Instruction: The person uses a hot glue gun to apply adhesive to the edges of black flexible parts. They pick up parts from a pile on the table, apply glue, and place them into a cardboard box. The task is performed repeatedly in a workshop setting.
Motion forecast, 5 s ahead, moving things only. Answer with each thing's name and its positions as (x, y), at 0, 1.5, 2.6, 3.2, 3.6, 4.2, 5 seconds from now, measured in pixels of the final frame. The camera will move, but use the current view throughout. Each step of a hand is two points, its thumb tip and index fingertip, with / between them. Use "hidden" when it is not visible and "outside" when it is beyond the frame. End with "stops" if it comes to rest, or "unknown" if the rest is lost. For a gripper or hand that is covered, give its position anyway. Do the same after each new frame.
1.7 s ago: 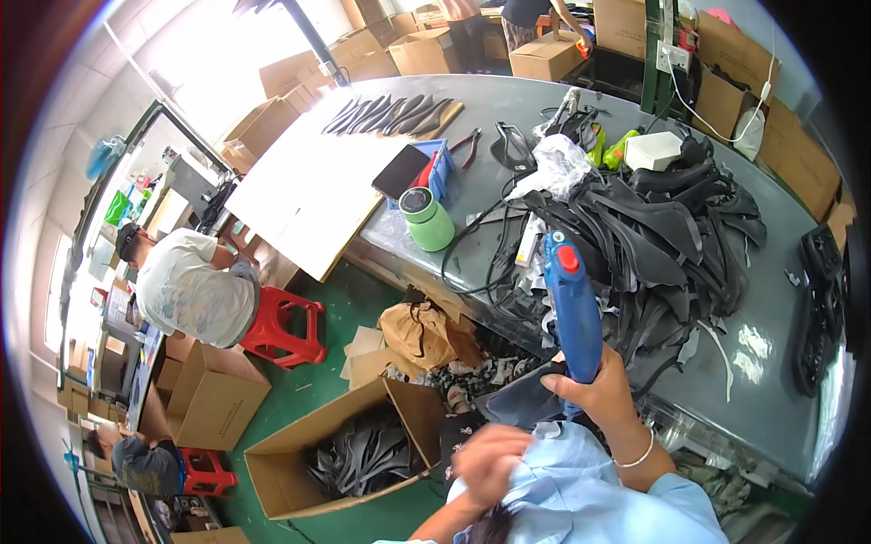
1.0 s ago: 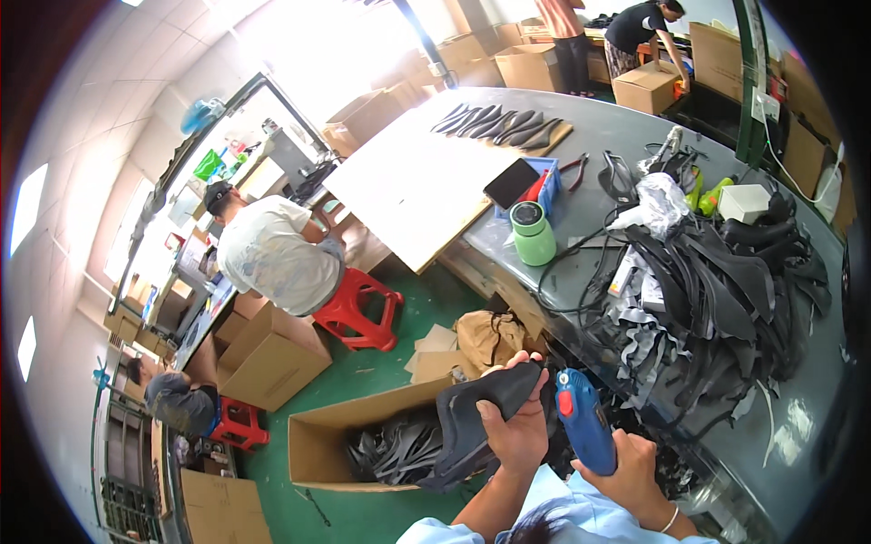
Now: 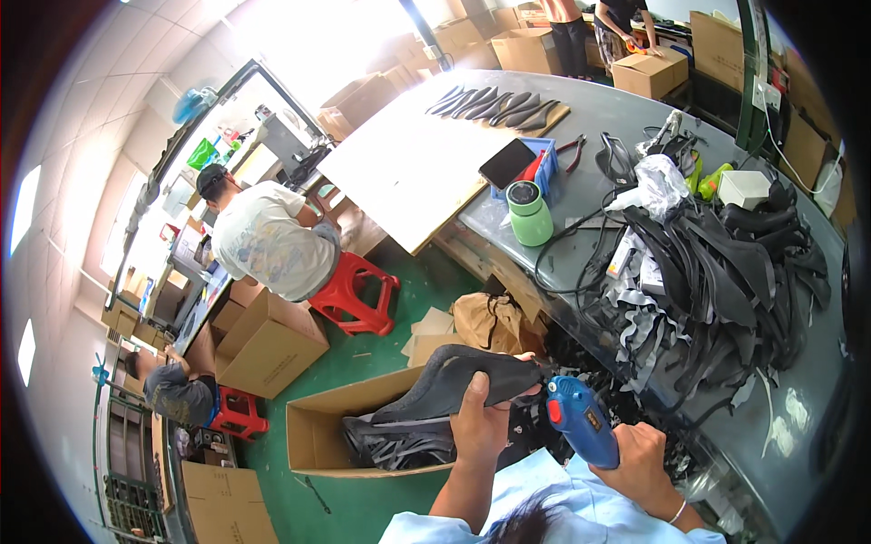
blue glue gun with red switch: (582, 422) (575, 427) (567, 440) (566, 430) (576, 422) (575, 427) (573, 437)
black V-shaped flexible part: (449, 384) (449, 379) (492, 404) (499, 382) (471, 409) (478, 415) (423, 386)
left hand: (474, 375)/(506, 354) (524, 394)/(528, 369) (559, 415)/(563, 394) (490, 364)/(501, 332) (500, 379)/(496, 356) (512, 389)/(506, 364) (507, 404)/(515, 386)
right hand: (592, 459)/(615, 447) (587, 464)/(609, 452) (568, 488)/(592, 463) (571, 478)/(592, 452) (577, 467)/(611, 447) (578, 469)/(609, 451) (590, 467)/(611, 457)

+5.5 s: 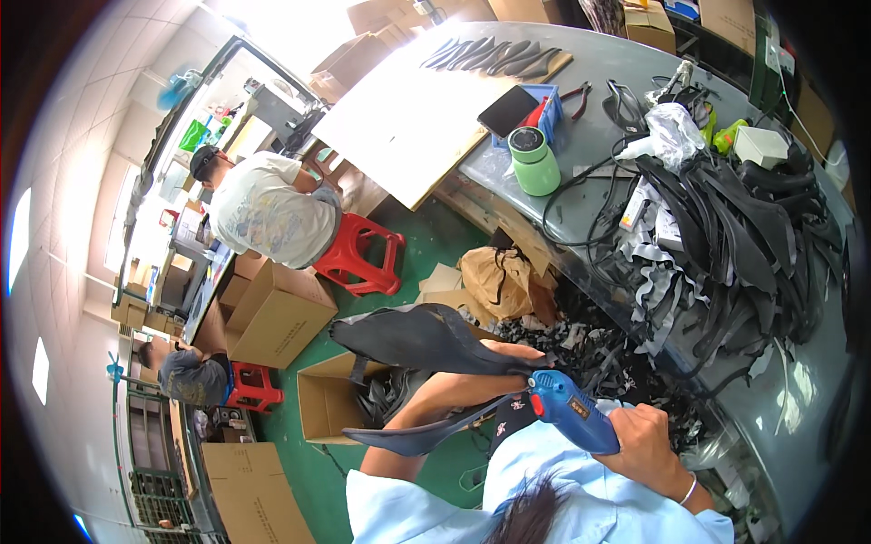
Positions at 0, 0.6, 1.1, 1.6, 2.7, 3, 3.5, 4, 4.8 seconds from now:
blue glue gun with red switch: (573, 412) (572, 396) (570, 396) (568, 390) (598, 342) (648, 296) (580, 377) (589, 383) (606, 375)
black V-shaped flexible part: (435, 351) (463, 342) (482, 361) (481, 367) (536, 427) (564, 370) (472, 343) (473, 342) (440, 332)
left hand: (524, 381)/(539, 358) (465, 329)/(453, 296) (487, 353)/(464, 324) (501, 358)/(488, 327) (577, 430)/(599, 388) (564, 393)/(591, 355) (473, 368)/(484, 336) (471, 357)/(483, 331) (437, 345)/(432, 339)
right hand: (593, 445)/(615, 434) (586, 432)/(608, 422) (571, 442)/(603, 423) (580, 428)/(605, 419) (594, 405)/(616, 383) (614, 364)/(635, 342) (573, 425)/(612, 412) (597, 418)/(624, 412) (604, 416)/(630, 407)

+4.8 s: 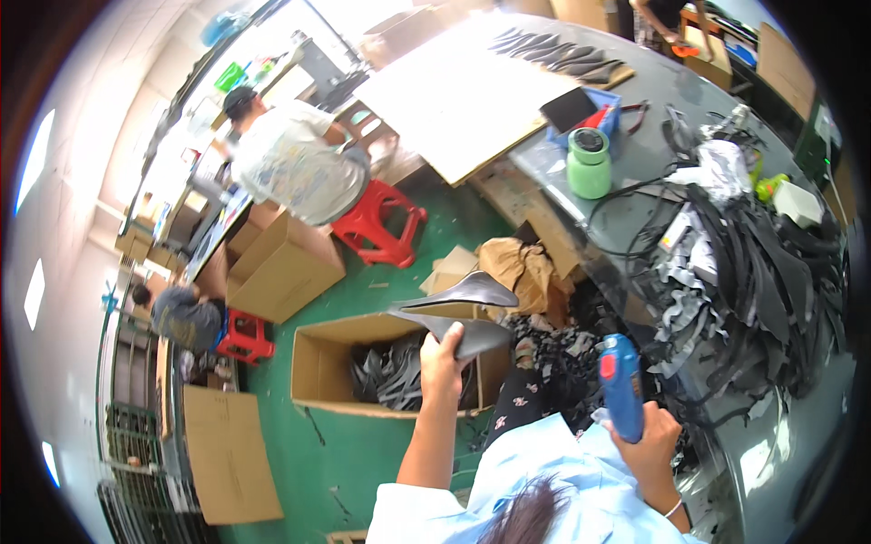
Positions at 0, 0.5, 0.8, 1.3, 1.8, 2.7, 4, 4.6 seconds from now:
blue glue gun with red switch: (621, 388) (623, 393) (620, 393) (661, 405) (708, 371) (696, 359) (654, 376) (650, 365)
black V-shaped flexible part: (460, 316) (415, 373) hidden hidden hidden hidden hidden hidden
black V-shaped flexible part: (723, 248) (723, 248) (723, 248) (726, 255) (682, 257) (598, 425) (588, 432) (564, 365)
left hand: (458, 328)/(452, 321) (443, 394)/(446, 395) (530, 324)/(531, 324) (714, 260)/(699, 270) (657, 295)/(657, 294) (574, 361)/(574, 360) (573, 361)/(577, 363) (533, 345)/(539, 333)
right hand: (612, 427)/(638, 422) (610, 435)/(638, 427) (607, 431)/(636, 425) (634, 435)/(661, 435) (663, 401)/(685, 397) (661, 416)/(675, 395) (641, 431)/(650, 399) (619, 424)/(654, 410)

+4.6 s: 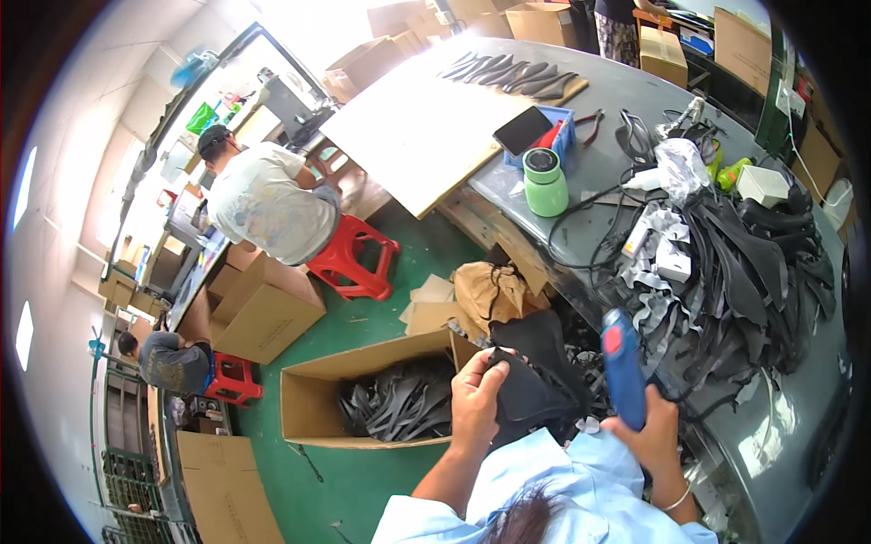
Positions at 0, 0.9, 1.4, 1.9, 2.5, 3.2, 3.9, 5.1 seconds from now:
blue glue gun with red switch: (623, 370) (568, 414) (604, 371) (636, 330) (638, 325) (619, 344) (570, 408) (575, 408)
black V-shaped flexible part: (531, 381) (550, 343) (564, 402) (595, 418) (534, 401) (491, 383) (466, 405) (439, 393)
left hand: (503, 365)/(508, 353) (525, 374)/(518, 355) (555, 398)/(560, 378) (560, 404)/(577, 400) (561, 389)/(583, 367) (493, 371)/(536, 339) (454, 400)/(486, 344) (500, 365)/(490, 335)
right hand: (599, 429)/(634, 412) (568, 457)/(603, 440) (588, 431)/(623, 409) (616, 392)/(628, 372) (612, 390)/(631, 372) (591, 419)/(629, 393) (560, 461)/(605, 442) (570, 453)/(611, 438)

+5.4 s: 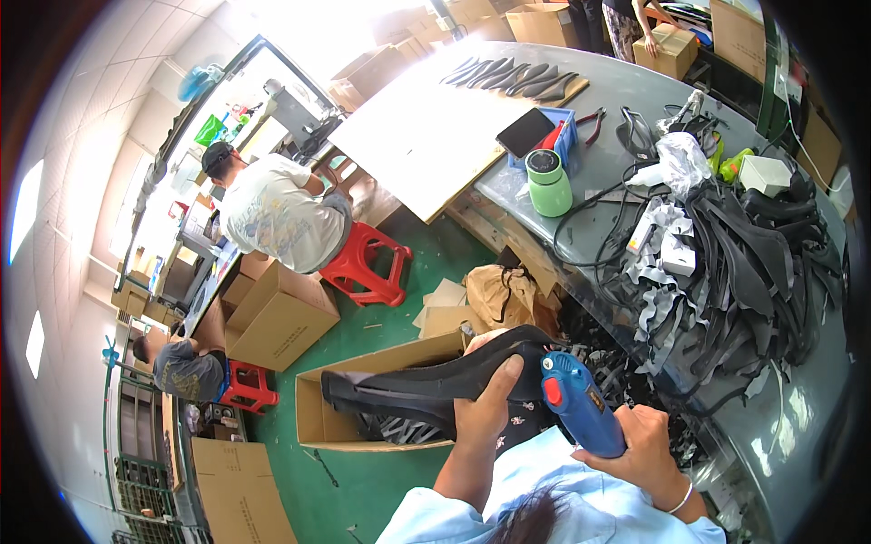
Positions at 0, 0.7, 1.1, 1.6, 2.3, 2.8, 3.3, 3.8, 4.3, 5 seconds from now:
blue glue gun with red switch: (581, 404) (574, 415) (576, 417) (610, 369) (582, 403) (580, 411) (584, 420) (573, 430) (569, 419) (570, 410)
black V-shaped flexible part: (442, 384) (467, 331) (490, 364) (521, 380) (470, 398) (458, 409) (418, 369) (429, 372) (450, 367) (476, 373)
left hand: (516, 361)/(510, 332) (534, 380)/(545, 354) (565, 378)/(567, 355) (567, 431)/(577, 400) (499, 358)/(491, 334) (522, 374)/(521, 352) (512, 388)/(519, 372) (527, 400)/(540, 383) (493, 377)/(492, 333) (483, 373)/(462, 350)
right hand: (576, 455)/(617, 436) (573, 463)/(614, 443) (568, 477)/(614, 451) (588, 436)/(620, 405) (582, 449)/(619, 433) (585, 452)/(620, 439) (600, 455)/(624, 443) (594, 465)/(615, 451) (581, 456)/(607, 444) (569, 458)/(605, 440)

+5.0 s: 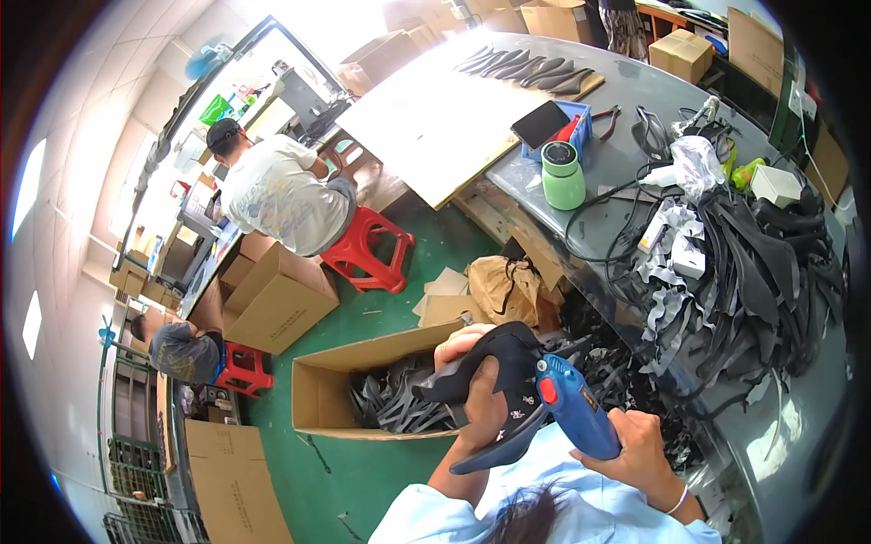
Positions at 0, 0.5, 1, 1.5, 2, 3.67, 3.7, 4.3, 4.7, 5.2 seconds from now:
blue glue gun with red switch: (577, 407) (578, 403) (571, 412) (618, 347) (627, 361) (618, 393) (619, 393) (615, 399) (652, 405) (720, 341)
black V-shaped flexible part: (487, 364) (487, 375) (502, 375) (555, 434) (526, 355) (392, 379) (393, 381) (459, 398) stops
black V-shaped flexible part: (754, 277) (754, 277) (754, 277) (754, 277) (754, 277) (754, 277) (754, 277) (754, 277) (755, 279) (666, 315)
left hand: (495, 364)/(474, 340) (510, 365)/(499, 338) (529, 383)/(541, 344) (596, 417)/(607, 389) (531, 363)/(544, 338) (405, 368)/(405, 367) (401, 375)/(403, 374) (597, 296)/(601, 298) (742, 287)/(732, 293) (657, 370)/(663, 356)
right hand: (574, 456)/(610, 439) (585, 443)/(615, 433) (581, 451)/(612, 442) (606, 412)/(627, 389) (604, 414)/(641, 402) (612, 432)/(639, 422) (611, 433)/(639, 422) (605, 435)/(633, 425) (625, 433)/(654, 430) (672, 374)/(695, 364)

